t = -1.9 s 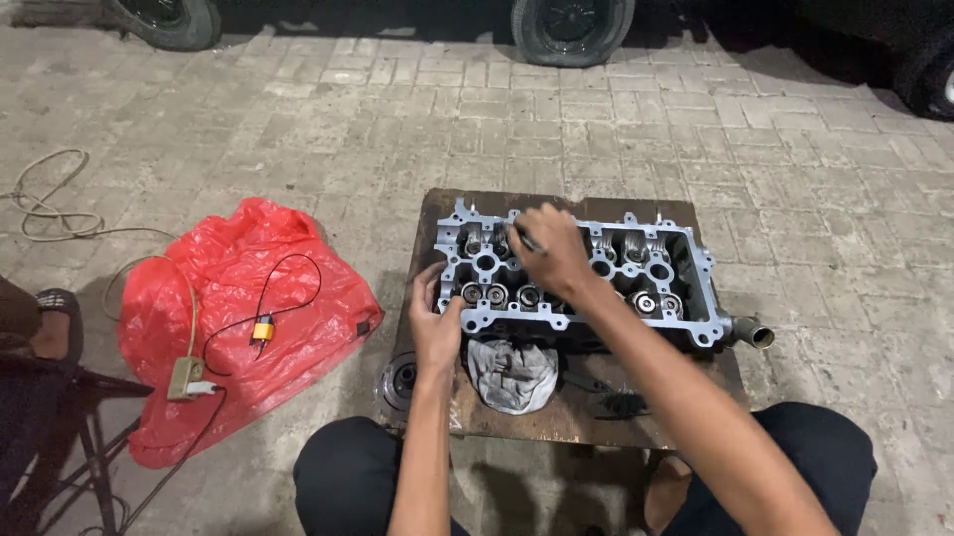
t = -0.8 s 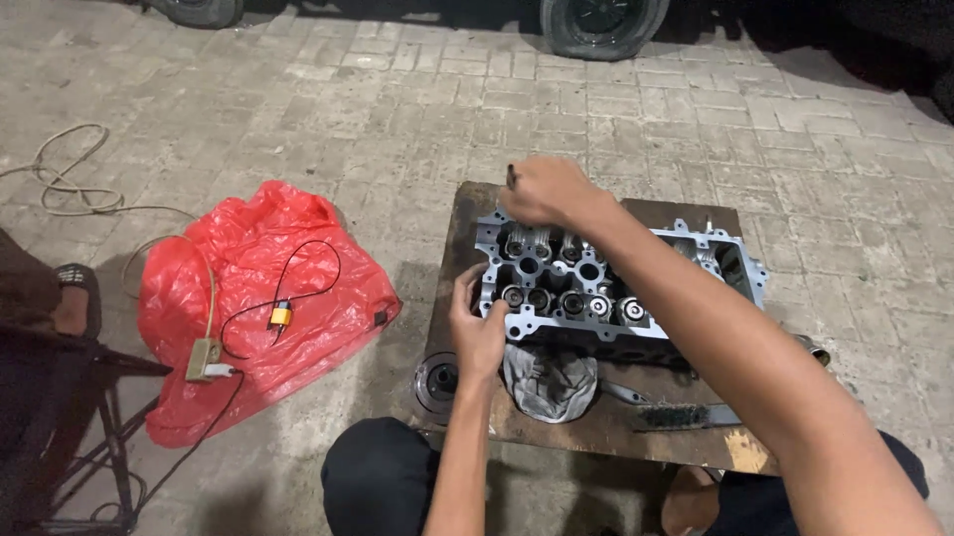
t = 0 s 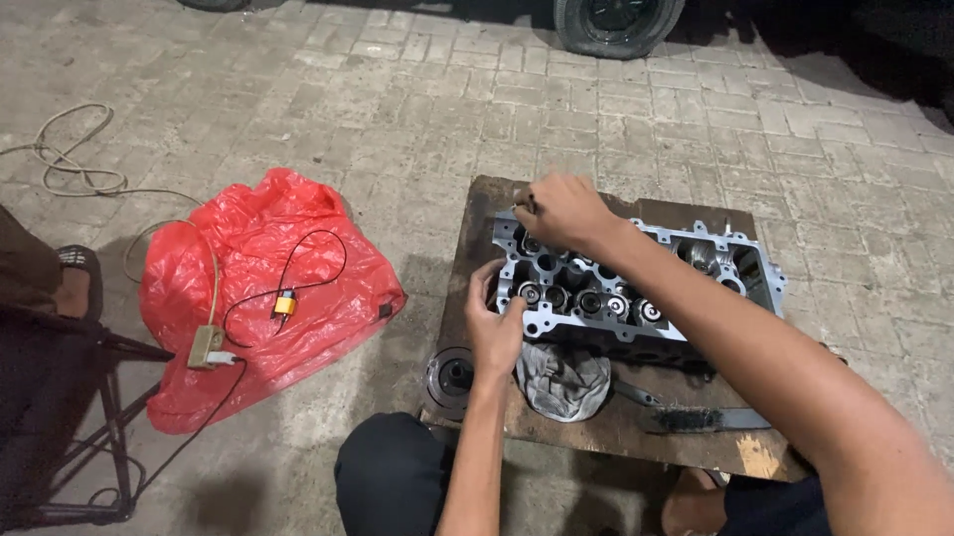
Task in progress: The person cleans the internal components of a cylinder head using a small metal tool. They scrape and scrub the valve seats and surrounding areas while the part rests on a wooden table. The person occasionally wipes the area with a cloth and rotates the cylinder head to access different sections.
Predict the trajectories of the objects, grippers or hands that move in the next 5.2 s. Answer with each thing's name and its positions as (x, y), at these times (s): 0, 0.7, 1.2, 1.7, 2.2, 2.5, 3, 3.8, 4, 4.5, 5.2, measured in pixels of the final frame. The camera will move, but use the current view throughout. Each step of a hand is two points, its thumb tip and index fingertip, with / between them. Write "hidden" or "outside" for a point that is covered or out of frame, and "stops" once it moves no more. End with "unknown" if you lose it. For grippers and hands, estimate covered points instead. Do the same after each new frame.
thin metal rod tool: (529, 203) (538, 194) (552, 183) (541, 214) (538, 209) (534, 215) (543, 197) (598, 168) (586, 201) (569, 222) (548, 214)
right hand: (518, 216)/(538, 226) (523, 218)/(528, 228) (526, 204)/(518, 206) (524, 225)/(526, 234) (517, 221)/(515, 224) (515, 225)/(511, 230) (522, 213)/(518, 213) (559, 175)/(548, 167) (554, 227)/(554, 220) (535, 228)/(543, 232) (532, 224)/(543, 230)

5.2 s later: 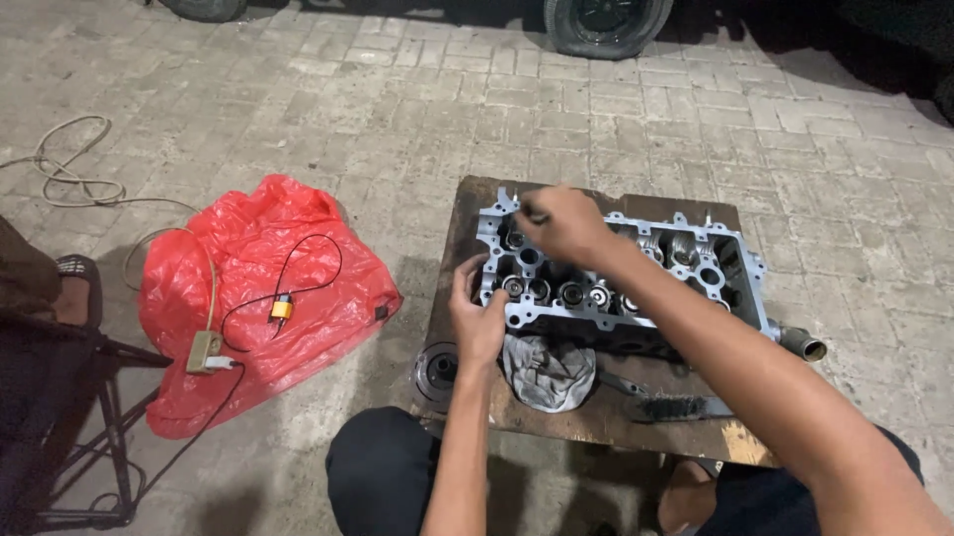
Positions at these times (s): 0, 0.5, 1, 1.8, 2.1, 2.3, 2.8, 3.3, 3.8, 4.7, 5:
thin metal rod tool: (532, 214) (520, 233) (543, 241) (536, 213) (538, 202) (585, 173) (871, 252) (869, 267) (819, 259) stops
left hand: (505, 297)/(489, 254) (501, 293)/(485, 253) (504, 293)/(487, 256) (501, 296)/(485, 257) (504, 298)/(488, 257) (504, 300)/(488, 257) (501, 300)/(488, 258) (502, 303)/(489, 260) (502, 301)/(486, 260) (499, 287)/(491, 258) (490, 280)/(489, 259)
right hand: (516, 225)/(528, 230) (518, 235)/(530, 234) (525, 233)/(533, 231) (517, 226)/(531, 237) (514, 218)/(525, 229) (558, 163)/(561, 174) (867, 228)/(847, 226) (855, 253)/(819, 254) (806, 250)/(788, 229) (810, 245)/(790, 238) (804, 241)/(782, 233)

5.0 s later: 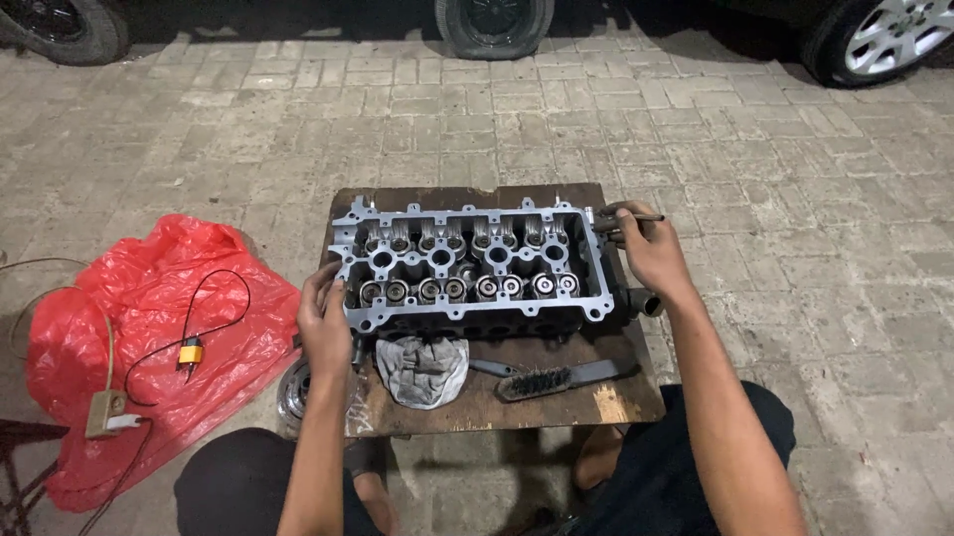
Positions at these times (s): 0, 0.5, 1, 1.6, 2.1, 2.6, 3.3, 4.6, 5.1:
aluminium cylinder head: (468, 270) (469, 268) (469, 266) (469, 266) (469, 266) (459, 277) (469, 270) (474, 254) (471, 248)
thin metal rod tool: (628, 219) (648, 236) (455, 380) (431, 375) (446, 388) stops
left hand: (340, 286)/(337, 264) (330, 283)/(334, 266) (328, 281)/(336, 263) (321, 280)/(338, 262) (321, 299)/(315, 293) (318, 315)/(326, 293) (346, 306)/(342, 300) (344, 235)/(341, 235) (331, 216)/(346, 244)
right hand: (622, 206)/(611, 201) (593, 241)/(594, 257) (476, 385)/(480, 372) (445, 384)/(449, 373) (625, 217)/(624, 213) (580, 218)/(598, 224) (575, 215)/(586, 227) (595, 230)/(607, 242) (599, 242)/(614, 255)

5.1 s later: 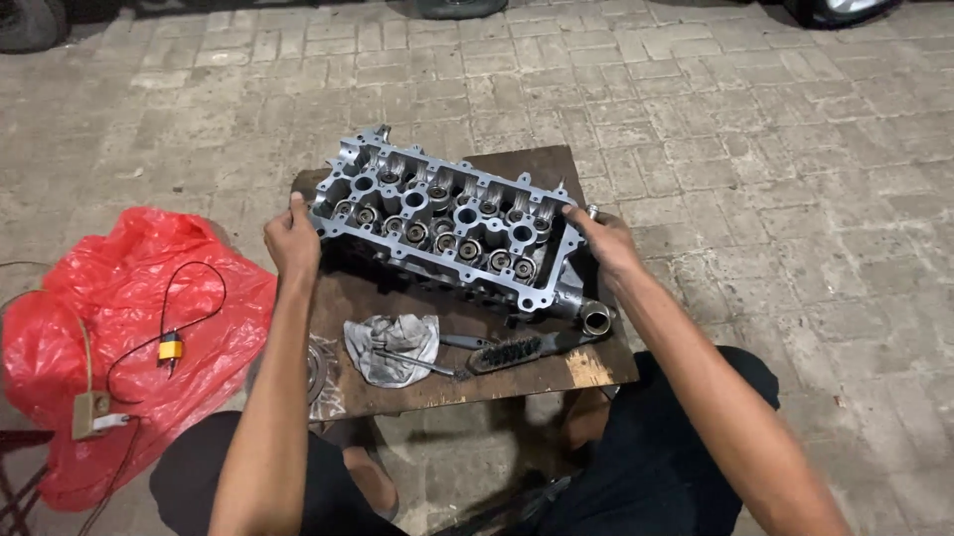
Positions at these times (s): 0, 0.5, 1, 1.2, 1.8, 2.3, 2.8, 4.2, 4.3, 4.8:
thin metal rod tool: (416, 360) (416, 360) (416, 360) (416, 360) (416, 360) (416, 360) (416, 360) (424, 389) (429, 382) hidden
large dark wire brush: (534, 348) (534, 348) (534, 348) (534, 348) (542, 363) (524, 367) (479, 349) (450, 207) stops
left hand: (294, 201)/(314, 228) (346, 263)/(331, 249) (499, 386)/(496, 337) (493, 384)/(488, 346) (507, 403)/(494, 361) (477, 406)/(472, 371) (411, 386)/(411, 311) (416, 390)/(421, 364) (415, 380)/(425, 363) (456, 358)/(454, 341)
right hand: (574, 209)/(591, 221) (570, 208)/(601, 206) (573, 209)/(593, 204) (575, 207)/(594, 201) (575, 205)/(594, 199) (572, 211)/(584, 197) (573, 209)/(582, 196) (565, 208)/(572, 197) stops

